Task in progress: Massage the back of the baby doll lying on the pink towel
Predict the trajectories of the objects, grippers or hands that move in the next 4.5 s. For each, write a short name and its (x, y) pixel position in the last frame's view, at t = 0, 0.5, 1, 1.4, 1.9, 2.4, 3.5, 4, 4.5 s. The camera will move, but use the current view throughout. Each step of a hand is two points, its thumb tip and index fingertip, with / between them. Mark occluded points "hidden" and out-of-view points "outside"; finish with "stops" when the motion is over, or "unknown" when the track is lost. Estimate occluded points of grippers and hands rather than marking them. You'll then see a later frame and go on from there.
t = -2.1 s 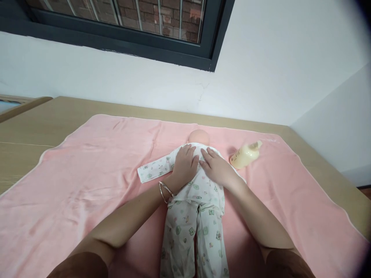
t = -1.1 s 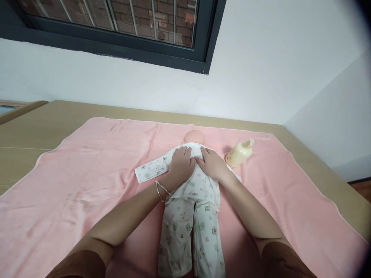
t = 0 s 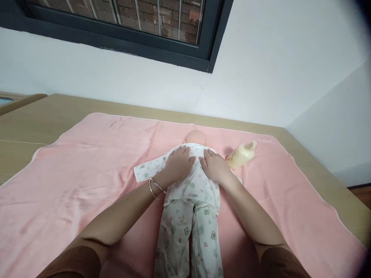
left hand: (193, 157)/(191, 150) (192, 164)/(193, 157) (193, 158)/(190, 150) (194, 163)/(192, 152) (193, 160)/(190, 148) (196, 164)/(192, 152) (197, 158)/(191, 148) (200, 167)/(196, 156) (198, 164)/(194, 156)
right hand: (201, 157)/(204, 152) (201, 164)/(200, 155) (200, 159)/(204, 152) (200, 162)/(202, 156) (200, 157)/(203, 156) (198, 161)/(204, 152) (198, 158)/(203, 150) (200, 169)/(202, 156) (201, 165)/(201, 156)

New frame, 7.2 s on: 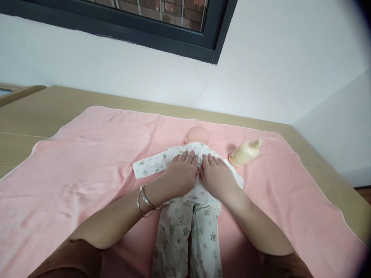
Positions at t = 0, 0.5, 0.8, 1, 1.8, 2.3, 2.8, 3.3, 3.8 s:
left hand: (196, 167)/(197, 155) (197, 165)/(199, 154) (195, 154)/(196, 146) (196, 162)/(196, 151) (192, 144)/(198, 148) (190, 144)/(196, 143) (204, 165)/(201, 150) (253, 157)/(259, 166) (237, 134)/(254, 145)
right hand: (201, 165)/(203, 153) (199, 165)/(201, 150) (197, 158)/(202, 145) (198, 165)/(199, 150) (193, 160)/(192, 145) (195, 158)/(194, 145) (253, 142)/(251, 123) (278, 148)/(270, 138) (264, 145)/(252, 142)

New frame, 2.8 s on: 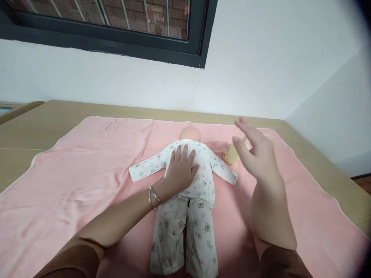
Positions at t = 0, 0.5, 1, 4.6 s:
left hand: (197, 165)/(194, 151) (239, 153)/(248, 161) (226, 133)/(244, 142) (146, 184)/(181, 157)
right hand: (236, 138)/(234, 121) (264, 143)/(257, 134) (252, 141)/(242, 139) (168, 272)/(160, 229)

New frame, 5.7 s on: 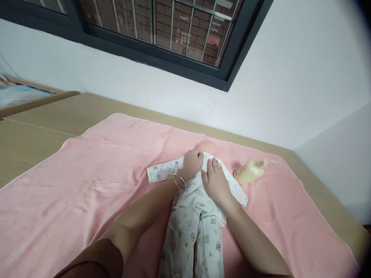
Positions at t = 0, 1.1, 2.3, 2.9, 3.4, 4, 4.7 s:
left hand: (199, 153)/(200, 159) (197, 151)/(201, 158) (203, 162)/(202, 162) (203, 163)/(201, 162) (204, 169)/(201, 165) (204, 165)/(201, 162) (204, 164)/(201, 160)
right hand: (202, 171)/(208, 160) (204, 168)/(206, 157) (209, 168)/(212, 158) (211, 167)/(213, 161) (210, 172)/(212, 166) (209, 168)/(211, 160) (209, 168)/(210, 160)

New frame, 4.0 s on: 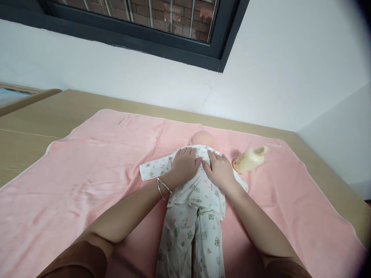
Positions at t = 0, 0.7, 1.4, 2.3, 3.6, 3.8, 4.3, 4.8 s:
left hand: (199, 157)/(197, 154) (199, 157)/(196, 153) (200, 160)/(199, 153) (201, 166)/(202, 156) (200, 157)/(199, 155) stops

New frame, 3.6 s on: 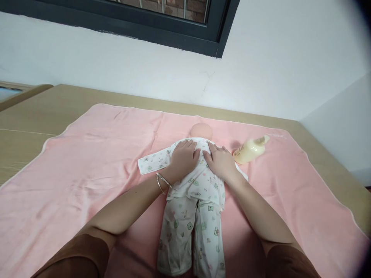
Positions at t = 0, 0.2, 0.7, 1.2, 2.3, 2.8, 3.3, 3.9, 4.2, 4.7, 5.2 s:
left hand: (198, 149)/(198, 147) (198, 149)/(197, 145) (198, 149)/(197, 145) (198, 150)/(196, 141) (197, 151)/(195, 152) (199, 162)/(198, 153) (199, 153)/(196, 143) stops
right hand: (205, 151)/(207, 144) (205, 151)/(208, 144) (205, 151)/(209, 143) (206, 151)/(207, 142) (204, 154)/(206, 148) (205, 161)/(204, 159) (205, 153)/(207, 144) stops

